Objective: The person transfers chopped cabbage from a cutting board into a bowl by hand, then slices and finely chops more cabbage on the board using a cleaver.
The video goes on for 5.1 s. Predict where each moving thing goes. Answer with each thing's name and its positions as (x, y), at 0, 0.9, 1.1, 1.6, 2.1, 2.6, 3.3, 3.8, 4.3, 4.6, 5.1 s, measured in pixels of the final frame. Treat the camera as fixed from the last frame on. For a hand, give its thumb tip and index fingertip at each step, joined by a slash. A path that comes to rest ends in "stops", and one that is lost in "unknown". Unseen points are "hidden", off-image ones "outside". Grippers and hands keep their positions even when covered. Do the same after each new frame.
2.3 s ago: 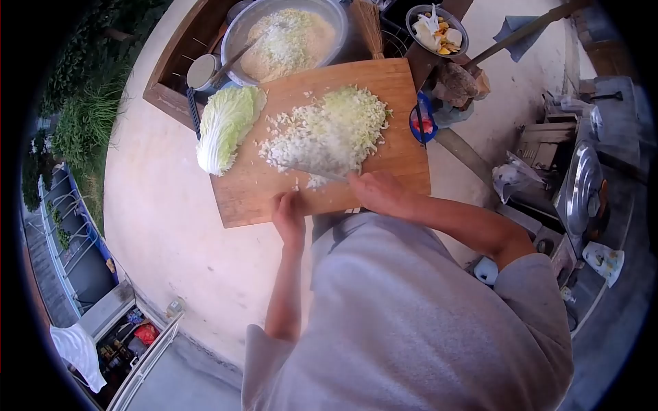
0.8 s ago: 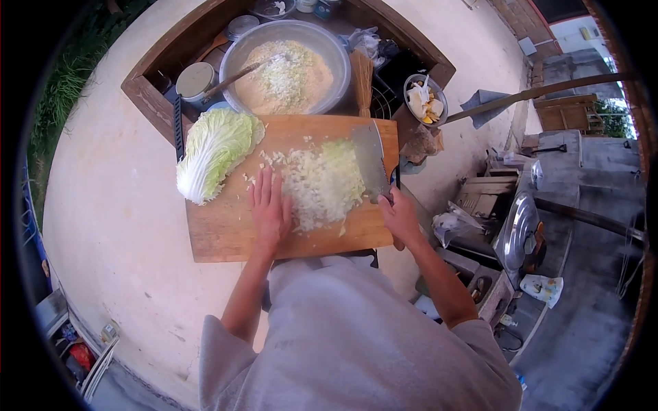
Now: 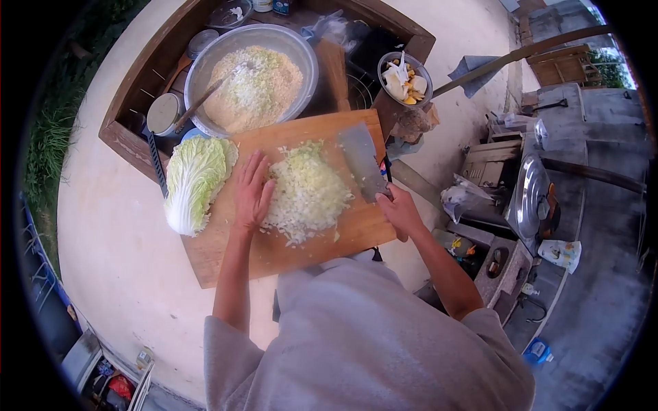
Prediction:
steel cleaver: (362, 162) (316, 166) (324, 160) (318, 132) (271, 49) (275, 62) (310, 153) (311, 198) (276, 236) (285, 240) (299, 258)
large heap of chopped cabbage: (305, 192) (314, 190) (319, 182) (310, 142) (262, 66) (252, 74) (261, 78) stops
small heap of chopped cabbage: hidden hidden hidden (312, 219) (312, 219) (312, 219) (312, 219) (312, 219) (305, 211) (301, 204) (300, 219)
left hand: (269, 181)/(266, 160) (315, 181)/(293, 162) (320, 174)/(299, 156) (308, 127)/(290, 111) (258, 51)/(254, 46) (264, 54)/(251, 41) (242, 105)/(246, 95) (300, 186)/(303, 165) (275, 199)/(277, 193) (235, 216)/(234, 212) (228, 231)/(227, 228)
right hand: (379, 195)/(380, 199) (341, 205)/(342, 208) (347, 203)/(350, 207) (328, 161)/(328, 165) (275, 59)/(277, 79) (283, 71)/(286, 85) (342, 186)/(341, 179) (336, 214)/(339, 206) (315, 230)/(316, 227) (335, 245)/(330, 242) (338, 258)/(334, 254)

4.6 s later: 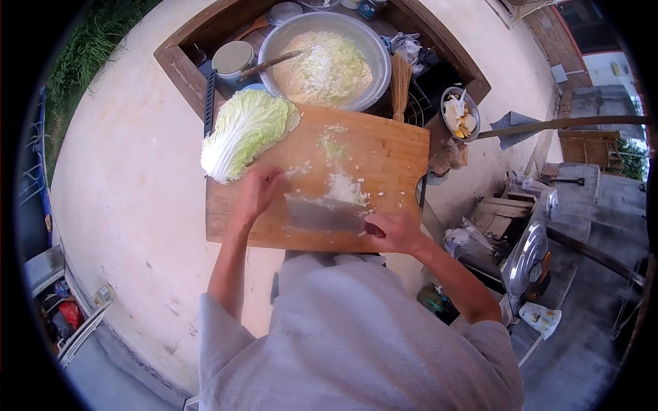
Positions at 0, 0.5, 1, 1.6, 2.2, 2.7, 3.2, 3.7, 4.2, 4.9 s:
steel cleaver: (326, 215) (326, 239) (345, 180) (324, 193) (308, 191) (303, 193) (301, 197) (296, 199) (292, 201) (374, 190)
small heap of chopped cabbage: (345, 189) (341, 202) (356, 170) (350, 180) stops
left hand: (280, 177)/(280, 173) (263, 190)/(263, 187) (281, 197)/(280, 193) (294, 212)/(297, 205) (300, 212)/(302, 208) (298, 217)/(299, 212) (300, 216)/(302, 212) (300, 211)/(302, 207) (296, 218)/(299, 212) (292, 205)/(278, 183)
right hand: (372, 234)/(370, 229) (365, 249)/(362, 245) (381, 200)/(381, 197) (353, 225)/(356, 220) (342, 221)/(345, 217) (338, 223)/(342, 219) (338, 227)/(343, 222) (335, 229)/(340, 223) (333, 231)/(337, 226) (393, 229)/(396, 225)

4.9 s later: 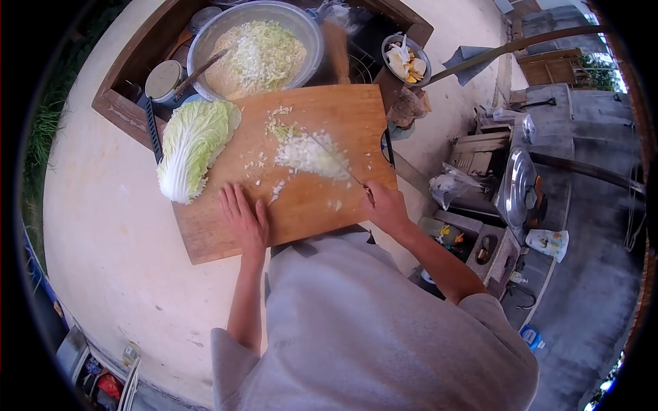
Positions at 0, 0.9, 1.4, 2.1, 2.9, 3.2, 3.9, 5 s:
steel cleaver: (334, 159) (340, 166) (370, 154) (334, 156) (290, 86) (278, 29) (287, 32) (334, 222)
small heap of chopped cabbage: (311, 154) (308, 158) (300, 152) (306, 159) (280, 99) (262, 54) stops
left hand: (258, 201)/(236, 184) (310, 214)/(321, 202) (328, 193)/(343, 176) (305, 157)/(279, 137) (280, 80)/(266, 72) (248, 32)/(245, 29) (258, 24)/(248, 11) (243, 95)/(242, 90)
right hand: (365, 193)/(367, 189) (370, 203)/(373, 196) (387, 192)/(388, 188) (338, 194)/(339, 197) (293, 120)/(296, 123) (277, 55)/(282, 61) (298, 59)/(305, 63) (378, 231)/(361, 216)

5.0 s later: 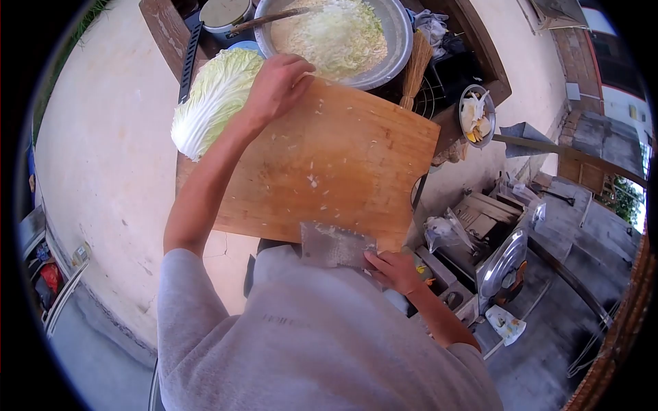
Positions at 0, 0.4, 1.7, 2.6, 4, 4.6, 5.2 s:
steel cleaver: (337, 247) (328, 256) (344, 44) (364, 62) (399, 173) (398, 192) (373, 213)
napa cabbage wedge: (214, 101) (214, 101) (214, 101) (214, 101) (298, 143) (317, 176) (314, 172)
left hand: (309, 76)/(310, 70) (323, 91)/(328, 82) (367, 84)/(380, 65) (382, 48)/(385, 24) (302, 160)/(318, 139) (343, 213)/(327, 186) (348, 194)/(339, 169)
right hand: (374, 272)/(367, 255) (363, 278)/(356, 263) (380, 84)/(390, 77) (395, 94)/(405, 91) (386, 220)/(401, 221) (394, 232)/(402, 227) (364, 246)/(367, 239)

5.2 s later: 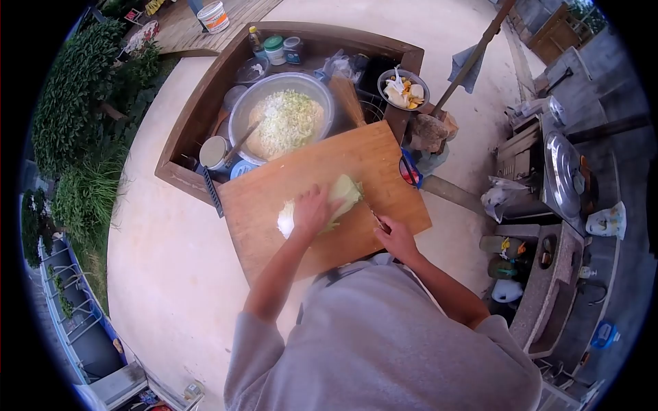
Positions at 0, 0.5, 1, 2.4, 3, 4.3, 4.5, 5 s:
steel cleaver: (366, 201) (356, 196) (339, 184) (331, 188) (327, 189) (330, 192) (317, 187) (314, 185)
napa cabbage wedge: (320, 207) (305, 217) (308, 217) (304, 218) (304, 220) stops
left hand: (341, 200)/(326, 190) (329, 214)/(332, 201) (335, 204)/(335, 199) (333, 202)/(332, 198) stops
right hand: (377, 228)/(379, 222) (372, 223)/(375, 229) (370, 207)/(374, 206) (362, 205)/(367, 203) (357, 207)/(360, 204) (358, 208)/(363, 206) (346, 209)/(351, 206) (343, 206)/(346, 205)

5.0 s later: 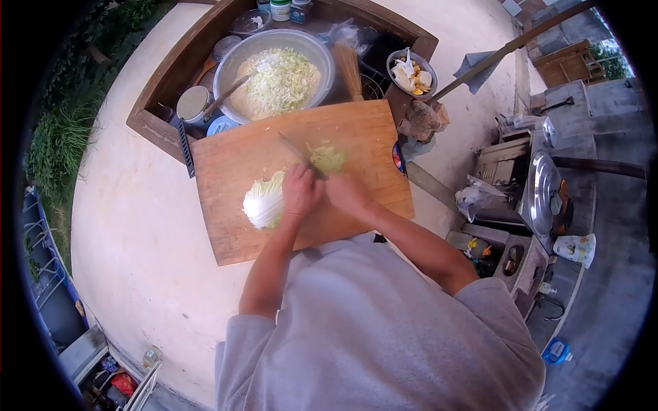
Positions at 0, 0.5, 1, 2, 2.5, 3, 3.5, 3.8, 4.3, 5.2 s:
steel cleaver: (301, 155) (311, 168) (313, 168) (308, 170) (307, 170) (309, 172) (299, 162) (298, 176) (297, 172) (284, 163)
left hand: (315, 180)/(312, 178) (312, 187)/(312, 180) (311, 184)/(309, 179) (310, 187)/(307, 182) (309, 187)/(306, 183) (306, 187)/(303, 186) (298, 194)/(302, 189) (297, 193)/(301, 187) (294, 193)/(295, 190) (295, 191)/(294, 189)
right hand: (330, 184)/(333, 183) (347, 196)/(352, 194) (345, 193)/(351, 191) (341, 197)/(346, 195) (341, 199)/(348, 196) (339, 199)/(345, 197) (324, 190)/(328, 188) (337, 206)/(340, 201) (324, 198)/(330, 196) (312, 192)/(318, 192)

